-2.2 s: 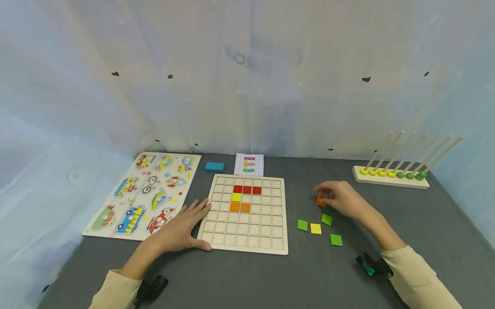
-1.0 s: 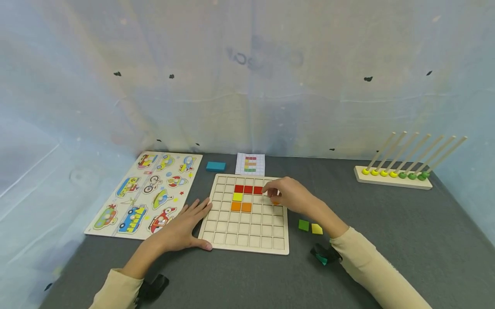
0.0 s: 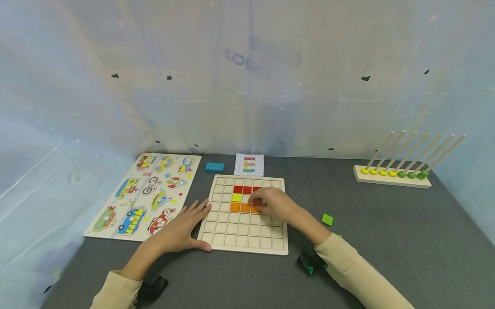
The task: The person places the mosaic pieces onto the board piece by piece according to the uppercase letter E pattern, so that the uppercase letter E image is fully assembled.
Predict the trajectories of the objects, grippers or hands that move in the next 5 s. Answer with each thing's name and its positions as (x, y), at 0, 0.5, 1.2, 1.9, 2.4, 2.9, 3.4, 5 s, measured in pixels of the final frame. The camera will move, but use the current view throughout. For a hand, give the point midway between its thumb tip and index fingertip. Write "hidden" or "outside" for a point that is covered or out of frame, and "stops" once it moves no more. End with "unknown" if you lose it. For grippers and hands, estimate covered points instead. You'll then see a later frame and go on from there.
yellow square mosaic tile: (316, 229) (316, 229) (316, 229) (317, 231) (310, 230) (291, 221) (271, 216) (233, 216)
right hand: (249, 206) (274, 205) (307, 226) (310, 231) (301, 229) (283, 218) (263, 213) (224, 213)

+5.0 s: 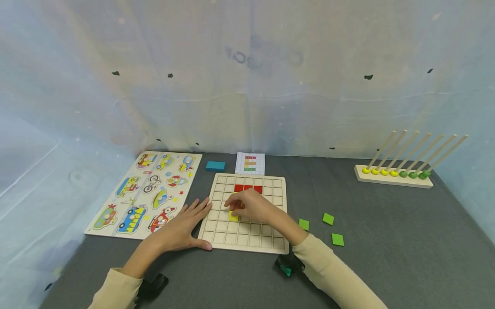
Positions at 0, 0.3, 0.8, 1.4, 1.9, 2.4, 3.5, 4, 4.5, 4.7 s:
green square mosaic tile: (304, 225) (304, 225) (304, 225) (304, 225) (303, 225) (305, 228) (260, 222) (240, 223) (232, 227) (232, 227)
right hand: (225, 212) (225, 212) (235, 212) (279, 214) (296, 224) (297, 225) (249, 219) (231, 220) (222, 223) (222, 224)

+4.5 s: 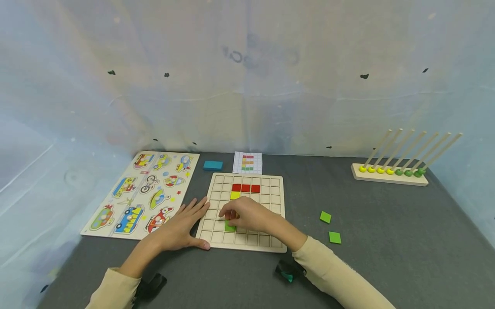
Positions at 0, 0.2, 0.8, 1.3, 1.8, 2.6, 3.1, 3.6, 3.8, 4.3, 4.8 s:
green square mosaic tile: (326, 217) (326, 217) (326, 217) (326, 217) (326, 217) (319, 217) (297, 214) (277, 216) (271, 218) (250, 224) (242, 226)
right hand: (219, 223) (220, 223) (225, 223) (261, 213) (306, 210) (312, 212) (289, 210) (268, 212) (261, 214) (241, 222) (232, 224)

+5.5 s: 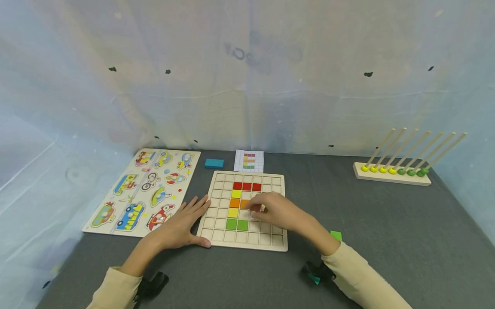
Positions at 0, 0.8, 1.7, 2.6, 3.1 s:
green square mosaic tile: (336, 235) (336, 235) (325, 233) (275, 227) (257, 222)
right hand: (245, 215) (314, 226) (318, 231) (266, 222) (249, 219)

